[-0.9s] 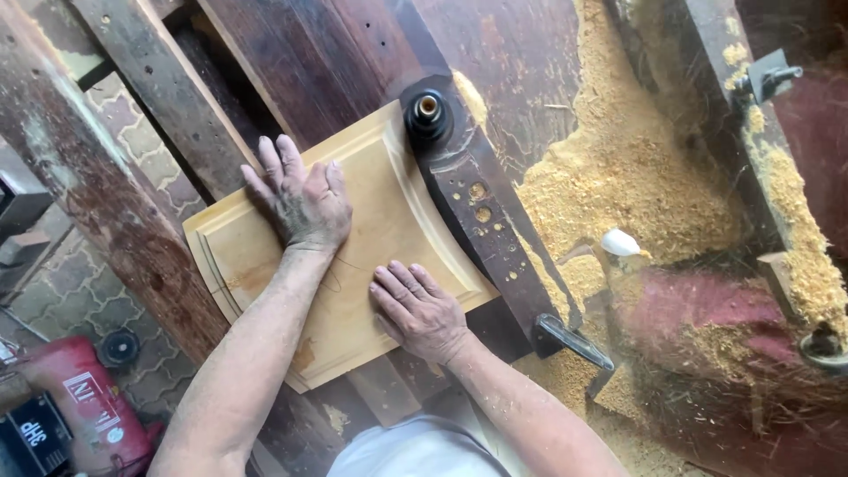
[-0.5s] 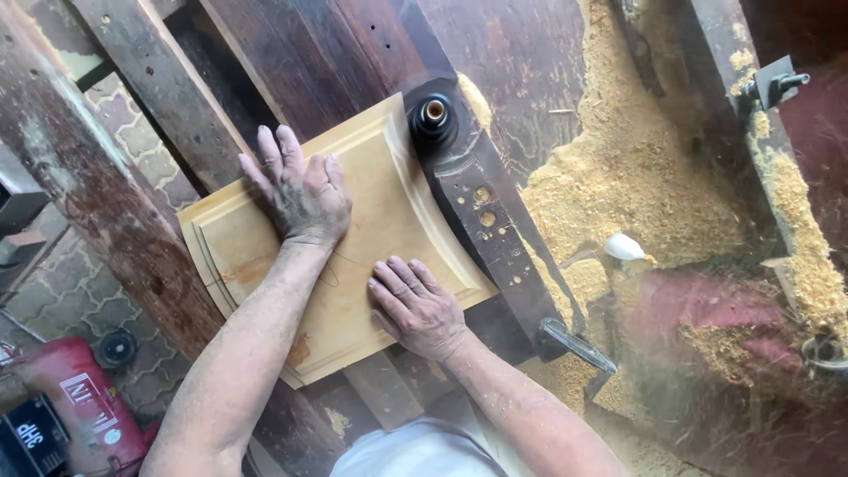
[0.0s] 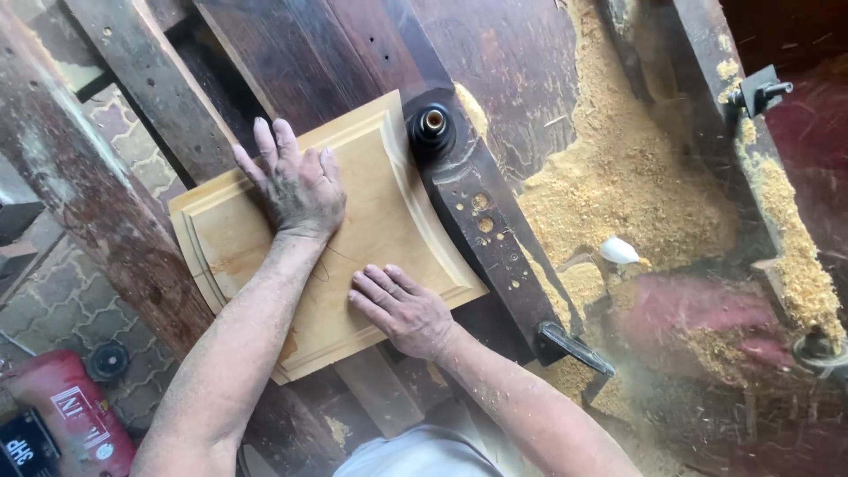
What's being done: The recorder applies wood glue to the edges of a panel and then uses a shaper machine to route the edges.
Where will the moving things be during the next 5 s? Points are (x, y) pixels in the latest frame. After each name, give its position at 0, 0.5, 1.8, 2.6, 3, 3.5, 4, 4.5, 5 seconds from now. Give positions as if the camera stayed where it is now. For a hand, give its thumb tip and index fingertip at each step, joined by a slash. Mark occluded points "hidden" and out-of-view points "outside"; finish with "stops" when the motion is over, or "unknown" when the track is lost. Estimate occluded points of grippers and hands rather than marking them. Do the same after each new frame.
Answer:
light wooden panel with curved, routed edges: (319, 240) (314, 238) (303, 212) (297, 179) (297, 171) (294, 161) (287, 151) (284, 146) (285, 140)
left hand: (331, 154)/(317, 159) (330, 141)/(317, 149) (323, 344)/(279, 326) (317, 316)/(276, 298) (318, 309)/(273, 290) (315, 302)/(269, 283) (311, 293)/(264, 272) (308, 288)/(260, 268) (304, 284)/(258, 262)
right hand: (379, 316)/(355, 290) (355, 349)/(345, 278) (338, 333)/(334, 258) (338, 282)/(322, 236) (329, 288)/(322, 223) (329, 278)/(321, 215) (324, 271)/(316, 208) (321, 265)/(315, 201) (320, 262)/(315, 197)

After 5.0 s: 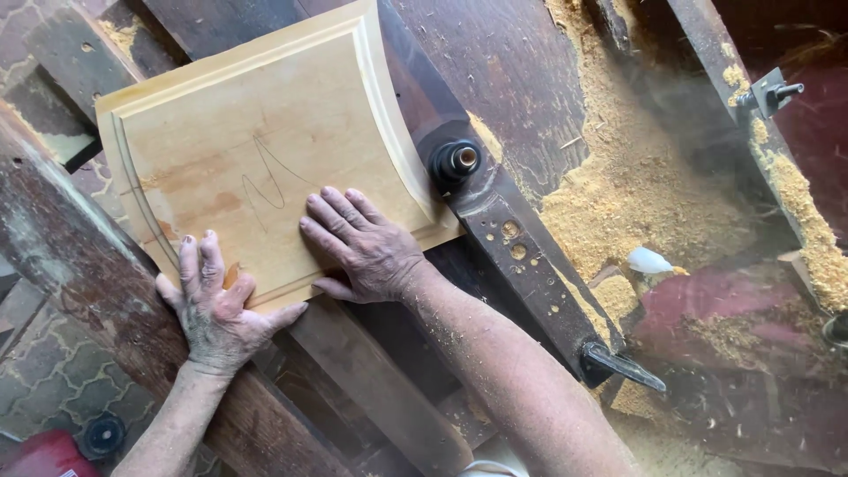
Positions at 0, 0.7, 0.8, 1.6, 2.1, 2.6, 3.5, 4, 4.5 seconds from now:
light wooden panel with curved, routed edges: (268, 156) (260, 145) (255, 147) (251, 128) (238, 126) (229, 125) (288, 358) (426, 464) (450, 441)
left hand: (299, 311)/(247, 291) (285, 300)/(230, 273) (249, 272)/(171, 253) (236, 235)/(182, 246) (226, 233)/(178, 248) (207, 224)/(163, 244) (291, 445)/(286, 432) outside (453, 340)/(400, 324)
right hand: (317, 286)/(306, 216) (311, 278)/(300, 206) (308, 279)/(296, 205) (301, 262)/(288, 190) (294, 259)/(277, 187) (280, 250)/(263, 180) (353, 406)/(325, 345) (470, 476)/(448, 446) outside

